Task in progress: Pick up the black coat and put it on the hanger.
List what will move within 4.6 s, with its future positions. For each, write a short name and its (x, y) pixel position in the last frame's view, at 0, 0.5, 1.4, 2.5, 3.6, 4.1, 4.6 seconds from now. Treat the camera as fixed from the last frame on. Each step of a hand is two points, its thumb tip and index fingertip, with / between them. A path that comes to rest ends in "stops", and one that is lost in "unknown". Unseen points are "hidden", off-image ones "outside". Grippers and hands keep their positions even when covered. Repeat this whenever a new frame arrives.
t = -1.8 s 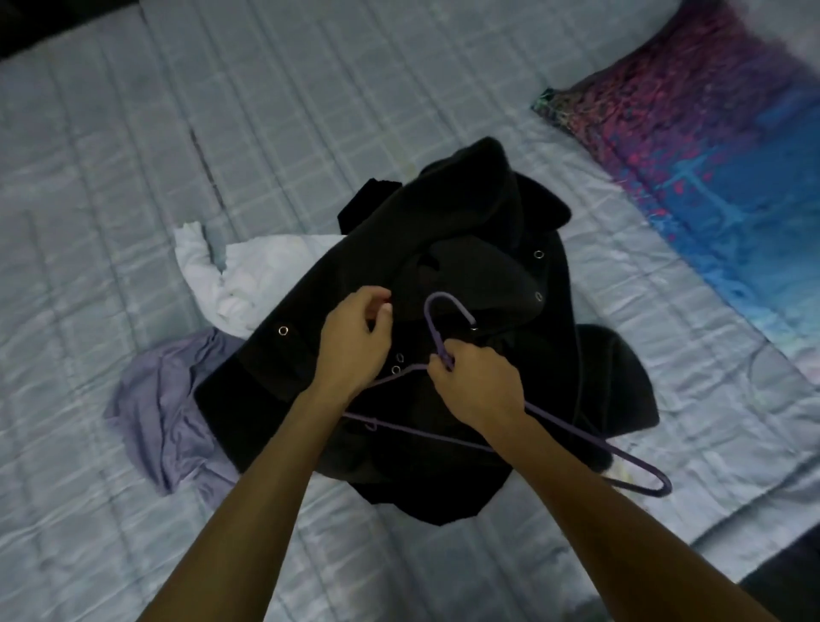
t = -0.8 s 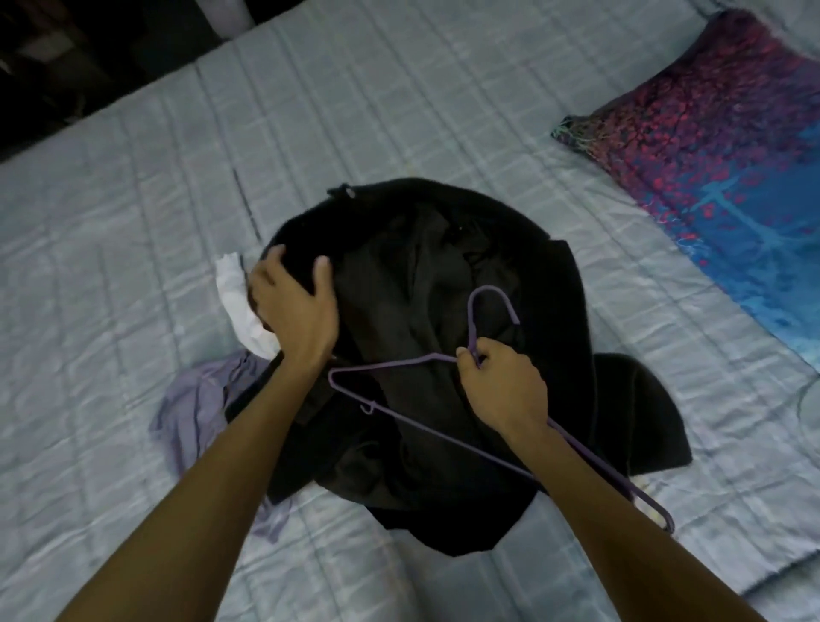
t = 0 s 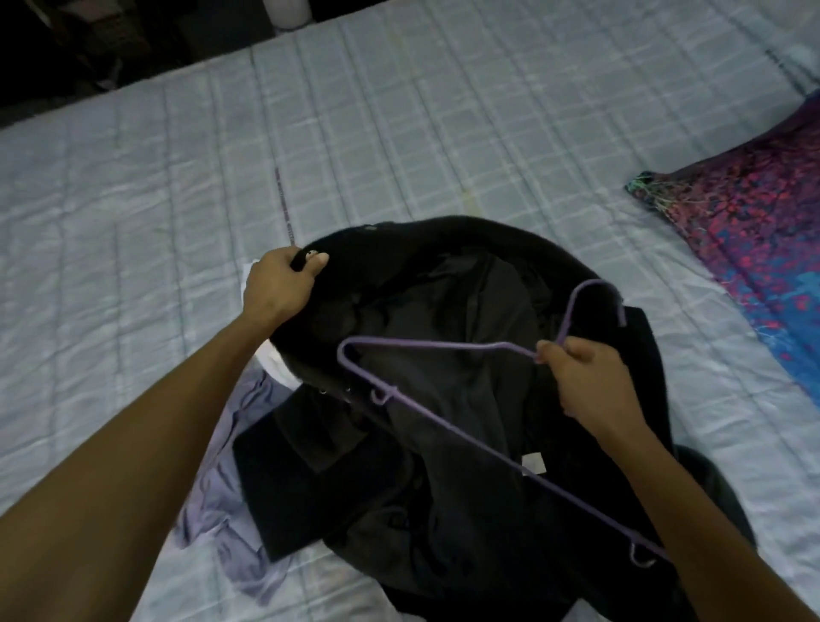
black coat: (468, 410) (448, 609) hidden outside hidden hidden hidden
purple plastic hanger: (519, 404) (541, 410) hidden hidden hidden hidden hidden
left hand: (321, 251)/(310, 275) (282, 342)/(286, 345) unknown
right hand: (540, 343)/(559, 377) (568, 326)/(558, 378) unknown

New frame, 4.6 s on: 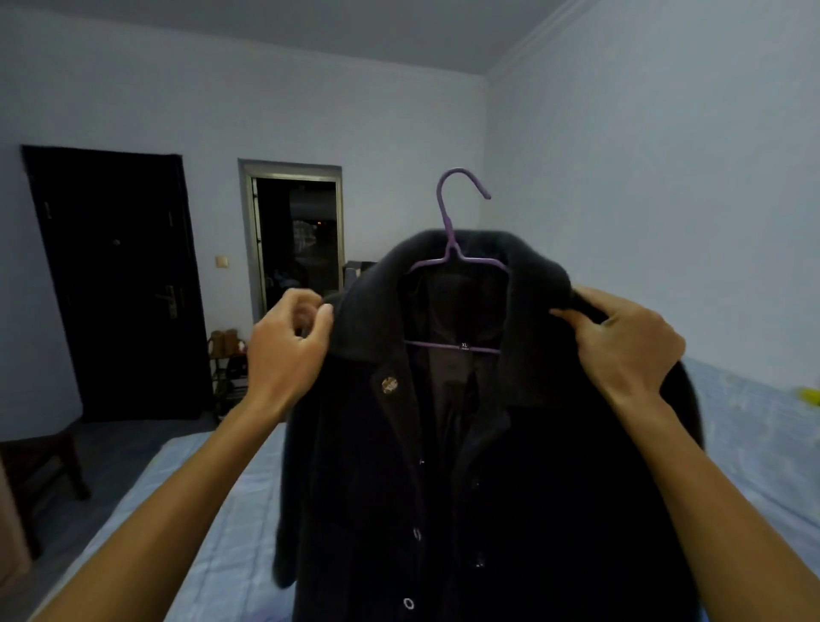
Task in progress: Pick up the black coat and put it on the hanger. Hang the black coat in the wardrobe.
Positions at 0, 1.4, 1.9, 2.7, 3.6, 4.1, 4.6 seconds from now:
black coat: (461, 442) (442, 417) (372, 442) outside hidden hidden hidden
purple plastic hanger: (455, 282) (442, 278) (369, 283) outside hidden hidden hidden
left hand: (331, 306)/(325, 307) (401, 280)/(371, 255) (328, 277)/(295, 266) outside unknown
right hand: (554, 300)/(565, 276) (515, 292)/(527, 292) (451, 311)/(463, 275) outside unknown

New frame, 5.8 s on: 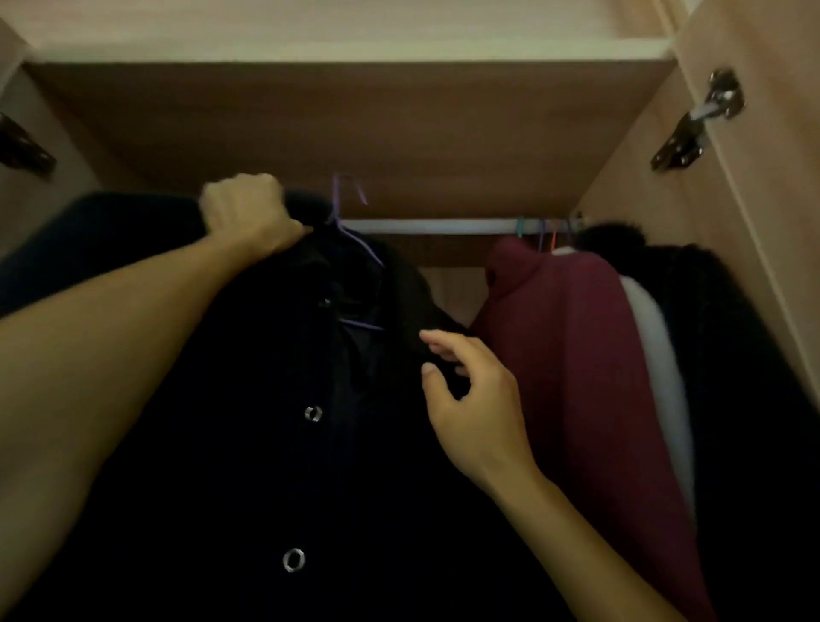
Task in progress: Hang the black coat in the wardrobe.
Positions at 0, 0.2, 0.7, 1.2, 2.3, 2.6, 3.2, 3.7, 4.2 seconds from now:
black coat: (295, 430) (294, 431) (370, 382) (384, 341) (409, 363) (386, 382) (442, 450) (501, 521) (487, 568)
purple plastic hanger: (348, 254) (353, 264) (447, 249) (467, 244) (489, 235) (486, 231) stops
left hand: (312, 225)/(275, 217) (319, 242)/(286, 237) (416, 230)/(405, 228) (440, 229)/(429, 224) (486, 266)/(465, 257) (459, 269)/(420, 243) unknown
right hand: (424, 363)/(415, 332) (418, 350)/(410, 321) (459, 341)/(439, 336) (464, 355)/(441, 356) (507, 340)/(499, 335) (505, 324)/(498, 305) (537, 335)/(522, 313) (610, 372)/(584, 338) (577, 399)/(554, 361)

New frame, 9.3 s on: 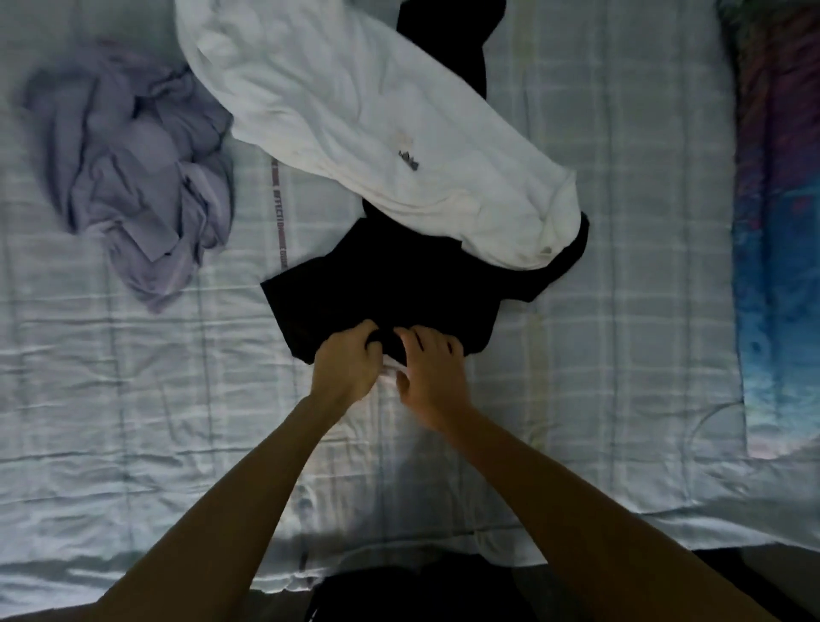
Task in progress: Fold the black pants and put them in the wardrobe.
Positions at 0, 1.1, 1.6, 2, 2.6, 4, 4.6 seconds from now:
black drawstring pants: (397, 282) outside (636, 363) (272, 242) outside hidden hidden

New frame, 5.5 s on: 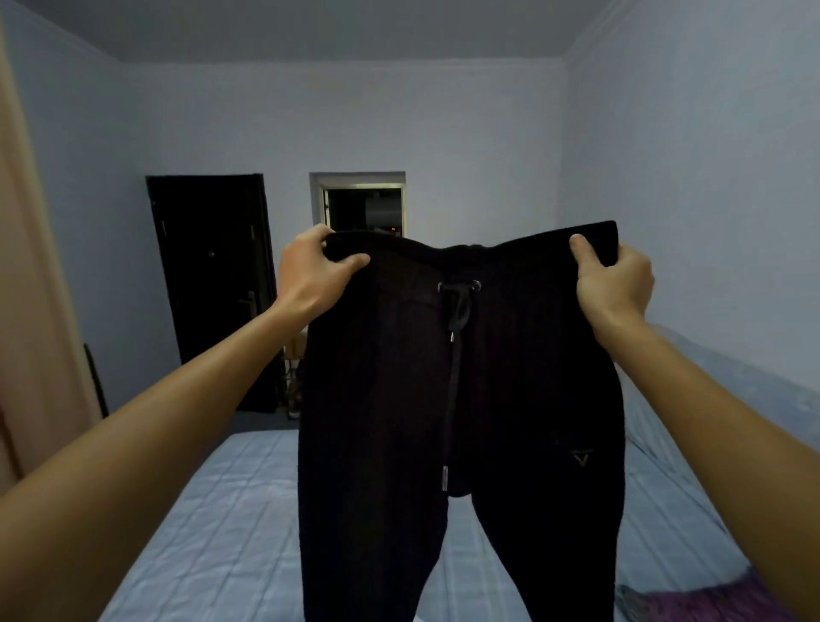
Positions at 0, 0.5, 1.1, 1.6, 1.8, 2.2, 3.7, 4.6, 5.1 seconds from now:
black drawstring pants: (461, 430) (443, 514) (395, 563) (389, 512) (394, 445) (424, 398) outside outside outside
left hand: (368, 252)/(351, 247) (458, 260)/(433, 287) (378, 303)/(388, 292) (341, 345)/(341, 324) (349, 278)/(344, 264) (375, 275)/(364, 253) unknown
right hand: (580, 232)/(582, 266) (447, 298)/(424, 296) (458, 377)/(452, 338) (409, 354)/(418, 352) (412, 289)/(415, 284) (483, 285)/(468, 267) unknown

